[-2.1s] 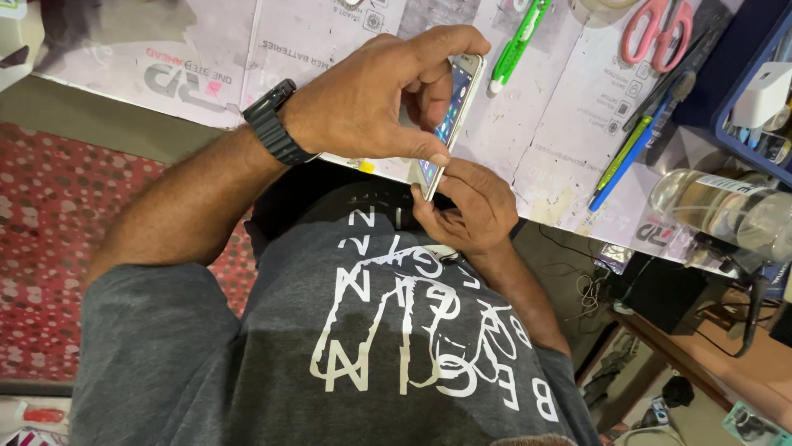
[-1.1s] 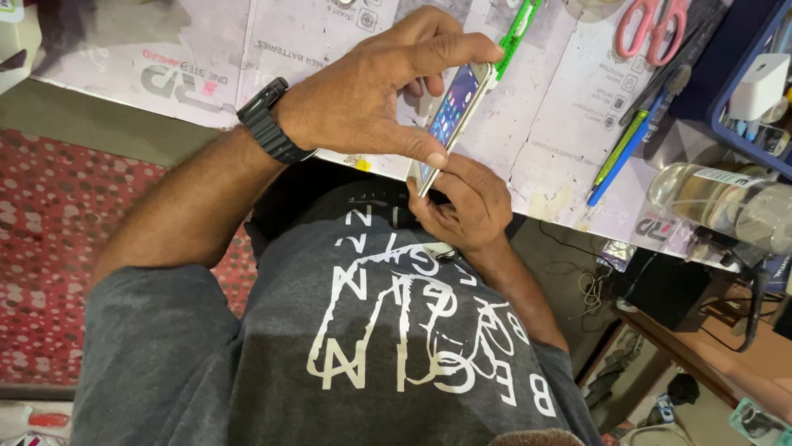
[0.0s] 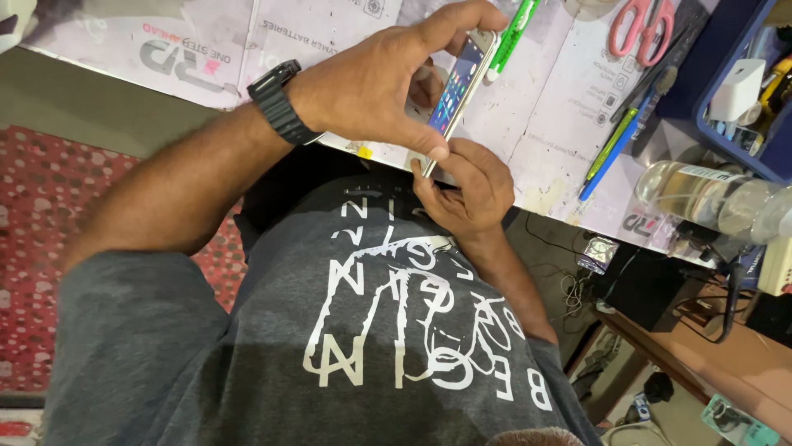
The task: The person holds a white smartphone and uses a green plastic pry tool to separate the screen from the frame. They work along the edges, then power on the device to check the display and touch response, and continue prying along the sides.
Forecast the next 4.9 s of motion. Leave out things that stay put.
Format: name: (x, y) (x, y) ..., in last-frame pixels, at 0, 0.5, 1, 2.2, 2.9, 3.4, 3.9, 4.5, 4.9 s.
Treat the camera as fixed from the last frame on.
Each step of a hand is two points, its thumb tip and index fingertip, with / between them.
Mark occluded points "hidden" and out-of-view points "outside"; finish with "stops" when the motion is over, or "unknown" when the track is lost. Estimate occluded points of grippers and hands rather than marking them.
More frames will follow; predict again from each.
white smartphone with lit screen: (458, 99) outside (551, 1) (547, 2) (544, 3) (544, 4) (542, 5) (550, 1) (539, 5)
left hand: (439, 152)/(492, 11) (540, 59)/outside (505, 58)/outside (497, 60)/outside (501, 61)/outside (501, 60)/outside (502, 60)/outside (504, 54)/outside (498, 55)/outside
right hand: (417, 159)/(445, 152) (637, 22)/outside outside outside outside outside outside outside outside

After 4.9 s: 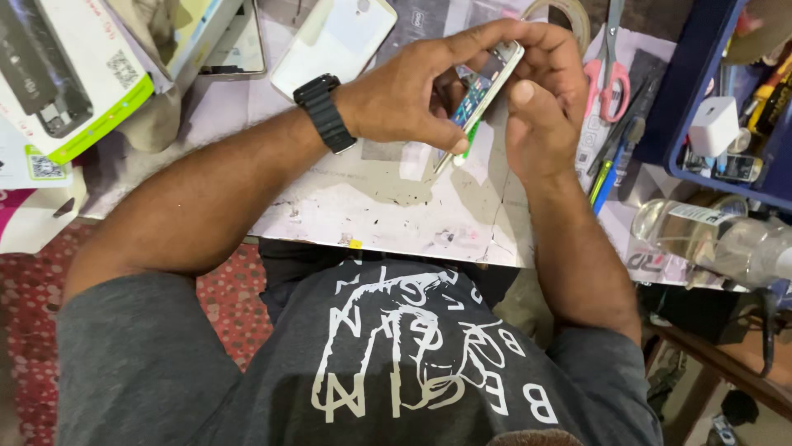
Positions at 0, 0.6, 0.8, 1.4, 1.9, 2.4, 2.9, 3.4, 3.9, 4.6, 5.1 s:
white smartphone with lit screen: (479, 103) (476, 101) (474, 101) (472, 100) (472, 100) (471, 100) (467, 101) (465, 105) (469, 116) stops
left hand: (455, 145)/(508, 19) (453, 141)/(500, 18) (452, 141)/(498, 20) (451, 141)/(499, 20) (450, 141)/(497, 21) (450, 142)/(498, 25) (448, 139)/(503, 30) (443, 142)/(510, 32) (446, 155)/(504, 35) stops
right hand: (525, 91)/(520, 38) (485, 109)/(509, 35) (484, 110)/(510, 31) (488, 105)/(506, 30) (487, 106)/(506, 29) (476, 112)/(502, 32) (487, 108)/(513, 39) (491, 107)/(519, 49) (483, 107)/(511, 46) stops

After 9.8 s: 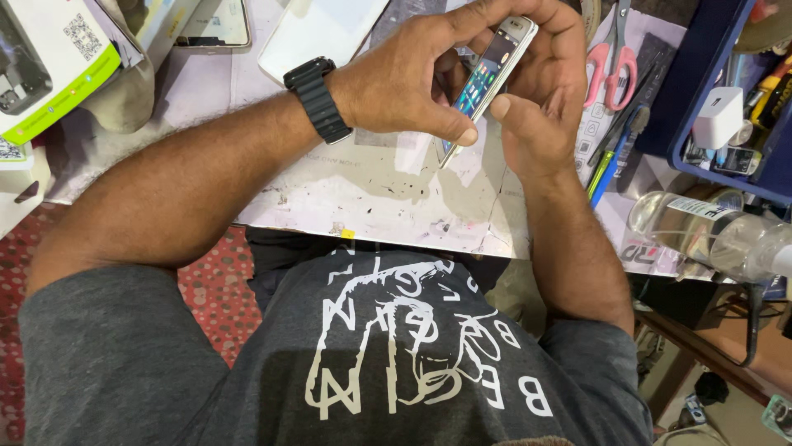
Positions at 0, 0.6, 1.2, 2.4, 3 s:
left hand: (460, 135)/(513, 3) (468, 135)/(513, 10) (464, 134)/(513, 8) (456, 142)/(525, 15) (456, 142)/(524, 12)
right hand: (494, 101)/(522, 6) (496, 100)/(522, 8) (493, 101)/(521, 9) (507, 99)/(534, 27) (501, 95)/(534, 20)

